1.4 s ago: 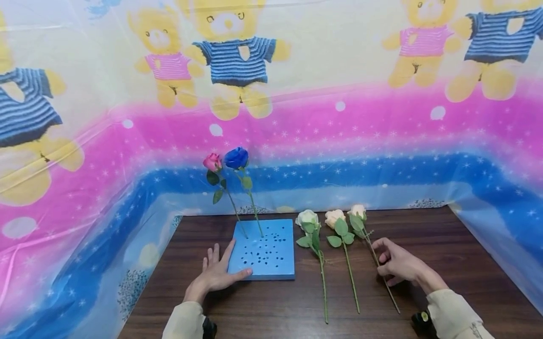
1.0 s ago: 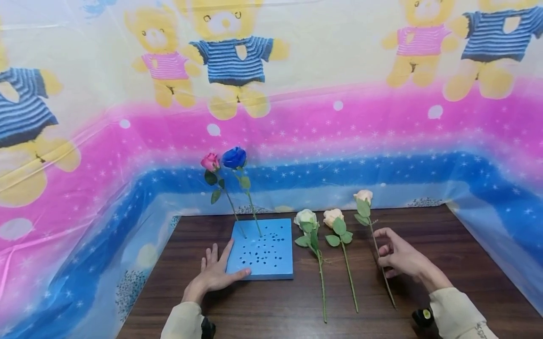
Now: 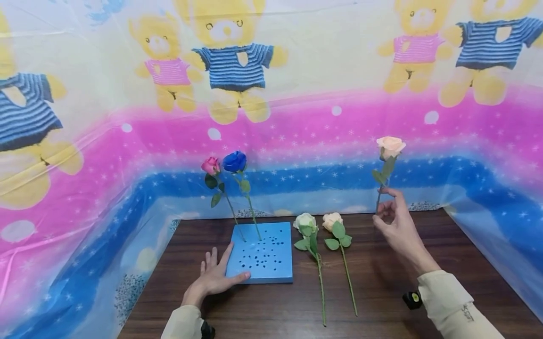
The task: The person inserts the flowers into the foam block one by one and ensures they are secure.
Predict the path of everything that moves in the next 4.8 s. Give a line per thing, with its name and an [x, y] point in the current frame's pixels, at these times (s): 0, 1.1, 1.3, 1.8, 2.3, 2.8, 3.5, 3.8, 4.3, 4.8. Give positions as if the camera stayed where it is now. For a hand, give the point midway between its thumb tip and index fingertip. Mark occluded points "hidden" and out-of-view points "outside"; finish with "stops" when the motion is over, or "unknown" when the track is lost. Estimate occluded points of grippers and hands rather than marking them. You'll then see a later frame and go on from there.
pale peach rose with brownish stem: [381, 186] [328, 185] [317, 185] [298, 186] [284, 187] [274, 189] [268, 192] stops
right hand: [365, 201] [317, 199] [307, 200] [289, 198] [276, 199] [267, 201] [263, 203] [262, 206] [266, 211] [273, 210]

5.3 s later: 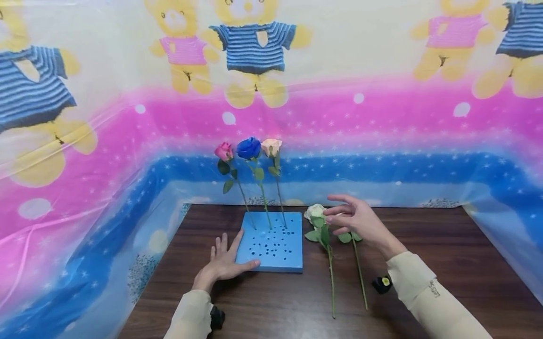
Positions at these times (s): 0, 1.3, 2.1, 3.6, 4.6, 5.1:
peach rose with green stem: [355, 245] [355, 245] [370, 253] [379, 241] [375, 213] [357, 202]
right hand: [319, 205] [346, 250] [346, 255] [350, 238] [344, 216] [330, 207]

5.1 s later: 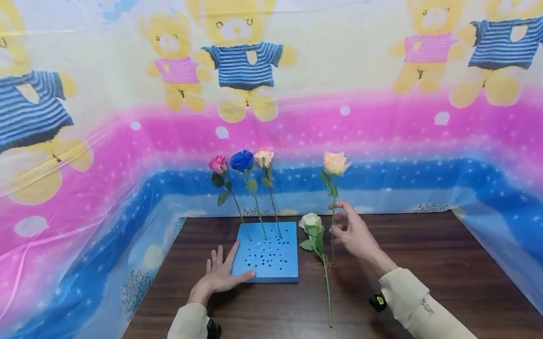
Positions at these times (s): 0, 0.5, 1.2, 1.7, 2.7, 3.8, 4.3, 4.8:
peach rose with green stem: [333, 203] [308, 200] [268, 201] [248, 206] [239, 209] stops
right hand: [322, 214] [298, 211] [263, 213] [243, 218] [235, 219] [238, 225] [239, 223] [244, 221]

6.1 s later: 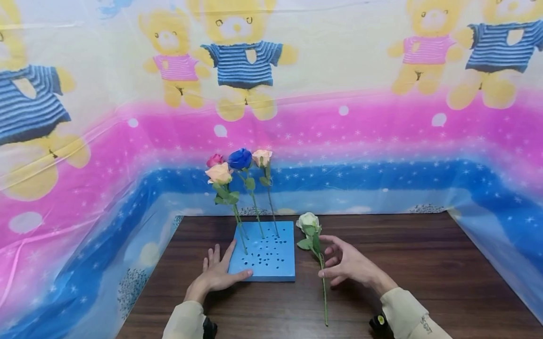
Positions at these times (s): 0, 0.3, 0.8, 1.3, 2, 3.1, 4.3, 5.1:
white rose: [322, 260] [322, 260] [322, 260] [323, 262] [327, 254] [334, 218] [300, 198] [278, 202]
right hand: [312, 248] [313, 254] [312, 262] [313, 260] [316, 253] [322, 220] [293, 211] [274, 215]

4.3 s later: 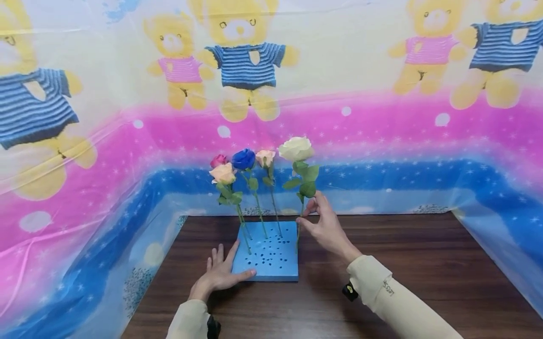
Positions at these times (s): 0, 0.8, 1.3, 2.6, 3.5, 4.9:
white rose: [303, 198] [282, 202] [279, 204] [276, 206] stops
right hand: [296, 211] [277, 214] [274, 211] [272, 225] [267, 228] [290, 218]

